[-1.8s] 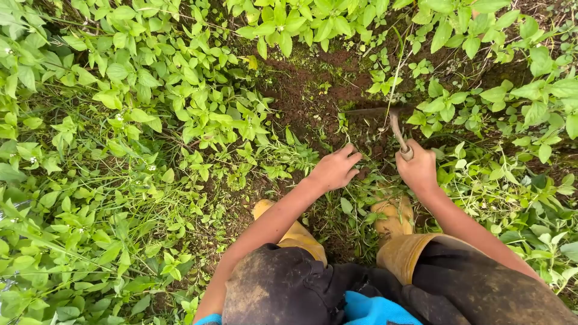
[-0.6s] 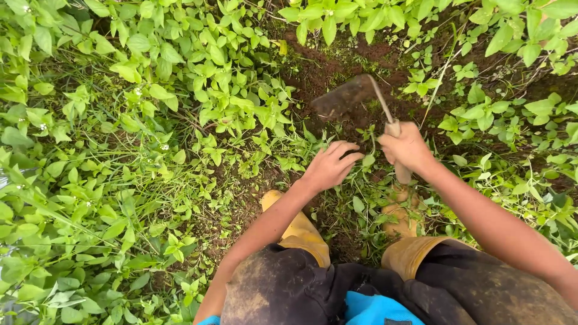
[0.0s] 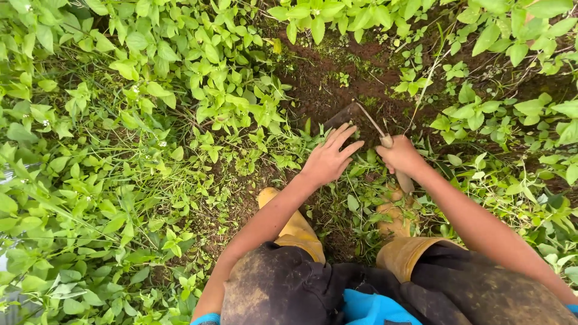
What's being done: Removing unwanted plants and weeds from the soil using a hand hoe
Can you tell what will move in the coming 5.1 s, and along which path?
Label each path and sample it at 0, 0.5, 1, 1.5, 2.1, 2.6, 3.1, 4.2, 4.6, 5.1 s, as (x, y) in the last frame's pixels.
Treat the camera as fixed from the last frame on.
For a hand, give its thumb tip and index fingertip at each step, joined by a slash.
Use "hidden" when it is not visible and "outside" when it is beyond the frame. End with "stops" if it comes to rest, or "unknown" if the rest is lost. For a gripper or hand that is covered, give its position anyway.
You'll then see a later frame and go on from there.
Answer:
hand hoe with wooden handle: (372, 121) (409, 152) (299, 109) (368, 163) (322, 84) (307, 104) (307, 110) (307, 94) (311, 101) (314, 134)
left hand: (351, 156)/(362, 142) (364, 178)/(380, 169) (324, 185)/(325, 173) (311, 189)/(310, 170) (297, 175)/(294, 156) (299, 180)/(297, 160) (303, 183)/(302, 163) (307, 191)/(308, 172) stops
right hand: (381, 150)/(383, 159) (412, 184)/(417, 200) (311, 134)/(314, 141) (387, 189)/(392, 197) (337, 114)/(339, 117) (308, 129)/(311, 132) (306, 137)/(309, 140) (305, 122)/(308, 125) (310, 131)/(310, 131) (323, 162)/(323, 164)

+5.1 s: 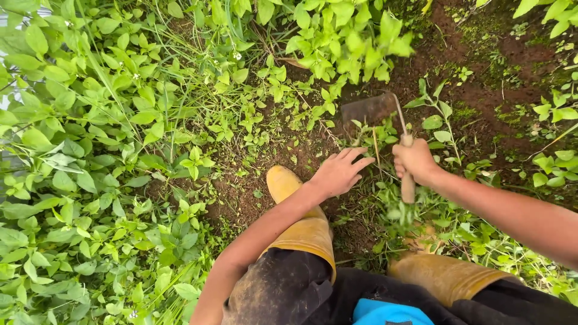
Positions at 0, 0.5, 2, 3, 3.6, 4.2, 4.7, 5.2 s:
hand hoe with wooden handle: (401, 119) (383, 166) (426, 132) (406, 100) (405, 130) (430, 116) (377, 64) (273, 84)
left hand: (360, 176)/(372, 159) (361, 179)/(371, 165) (364, 183)/(375, 173) (363, 190)/(375, 178) (359, 191)/(369, 182) (351, 155)/(373, 143) (266, 73)/(259, 45) (265, 107)/(255, 83)
right hand: (394, 152)/(395, 153) (384, 188)/(389, 193) (420, 160)/(427, 166) (403, 131)/(406, 134) (404, 161)/(406, 166) (422, 153)/(430, 163) (339, 120)/(351, 132) (252, 139)/(257, 150)

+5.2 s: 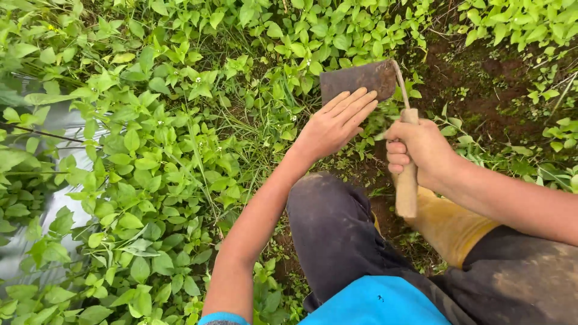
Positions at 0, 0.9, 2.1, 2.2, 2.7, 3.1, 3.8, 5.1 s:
hand hoe with wooden handle: (403, 90) (481, 3) (412, 64) (411, 73) (427, 86) (436, 80) (451, 68) (388, 73)
left hand: (366, 125)/(377, 100) (364, 115)/(375, 100) (394, 91)/(399, 77) (394, 91)/(399, 76) (391, 96)/(399, 74) (393, 106)/(402, 85) (381, 112)/(396, 93) (364, 99)/(368, 80)
right hand: (385, 135)/(396, 138) (431, 33)/(444, 41) (401, 85)/(404, 91) (403, 96)/(406, 103) (416, 108)/(419, 114) (418, 104)/(421, 108) (424, 91)/(427, 97) (389, 94)/(387, 99)

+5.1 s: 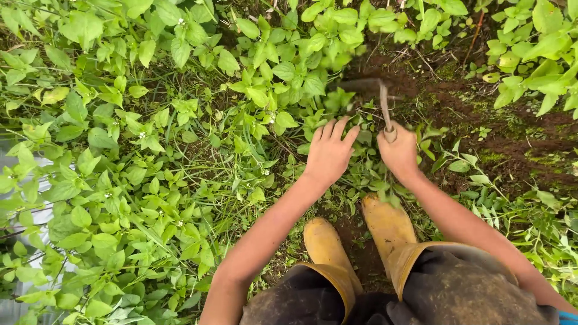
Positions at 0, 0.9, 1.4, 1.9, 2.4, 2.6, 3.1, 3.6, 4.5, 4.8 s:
hand hoe with wooden handle: (385, 107) (443, 106) (458, 104) (408, 157) (438, 154) (435, 160) (437, 159) (422, 163) (418, 166) (405, 119)
left hand: (352, 149)/(356, 128) (357, 162)/(368, 139) (360, 162)/(371, 150) (361, 169)/(386, 151) (353, 173)/(375, 160) (354, 177)/(376, 163) (353, 178)/(375, 165) (354, 180)/(374, 169) (348, 176)/(363, 163) (337, 173)/(341, 150)
right hand: (385, 135)/(383, 143) (406, 141)/(407, 141) (413, 137)/(417, 143) (391, 183)/(396, 187) (410, 178)/(419, 184) (403, 180)/(412, 185) (406, 181)/(415, 184) (396, 185)/(402, 188) (399, 193)/(403, 193) (384, 150)/(391, 157)

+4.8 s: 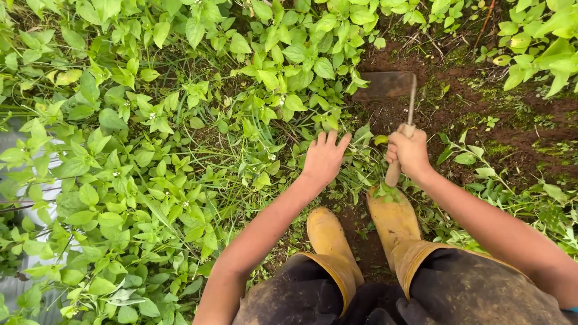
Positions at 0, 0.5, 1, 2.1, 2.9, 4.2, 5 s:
hand hoe with wooden handle: (412, 105) (375, 102) (365, 120) (386, 116) (398, 147) (455, 153) (441, 181)
left hand: (341, 159)/(346, 136) (337, 163)/(349, 147) (339, 167)/(352, 151) (340, 170)/(352, 153) (346, 196)/(356, 183) (394, 193)/(403, 167) (369, 229)/(383, 212)
right hand: (390, 136)/(396, 142) (376, 134)/(377, 133) (370, 152)/(372, 152) (392, 148)/(396, 149) (399, 177)/(401, 176) (438, 175)/(433, 181) (422, 194)/(424, 200)

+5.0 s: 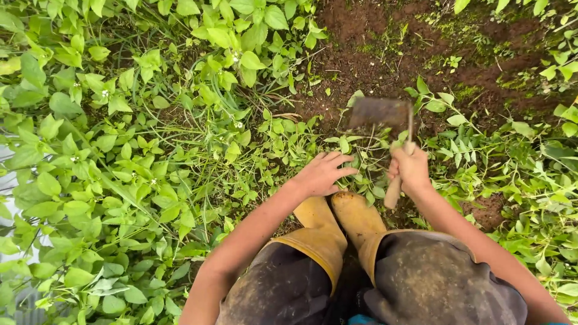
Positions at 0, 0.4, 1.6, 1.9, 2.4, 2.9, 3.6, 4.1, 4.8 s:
hand hoe with wooden handle: (409, 130) (388, 139) (375, 166) (442, 170) (385, 113) (401, 127) (346, 120) (460, 200) (430, 59)
left hand: (344, 189)/(357, 170) (340, 201)/(351, 181) (331, 218)/(342, 198) (357, 202)/(375, 190) (340, 171)/(347, 153) (346, 184)/(356, 167) (350, 194)/(363, 179) (388, 215)/(408, 211) (290, 149)/(295, 150)
right hand: (393, 147)/(395, 153) (377, 163)/(379, 168) (379, 195)/(381, 200) (428, 200)/(429, 209) (382, 141)/(382, 146) (404, 156)/(403, 162) (356, 146)/(359, 152) (452, 222)/(454, 228) (407, 101)/(423, 107)

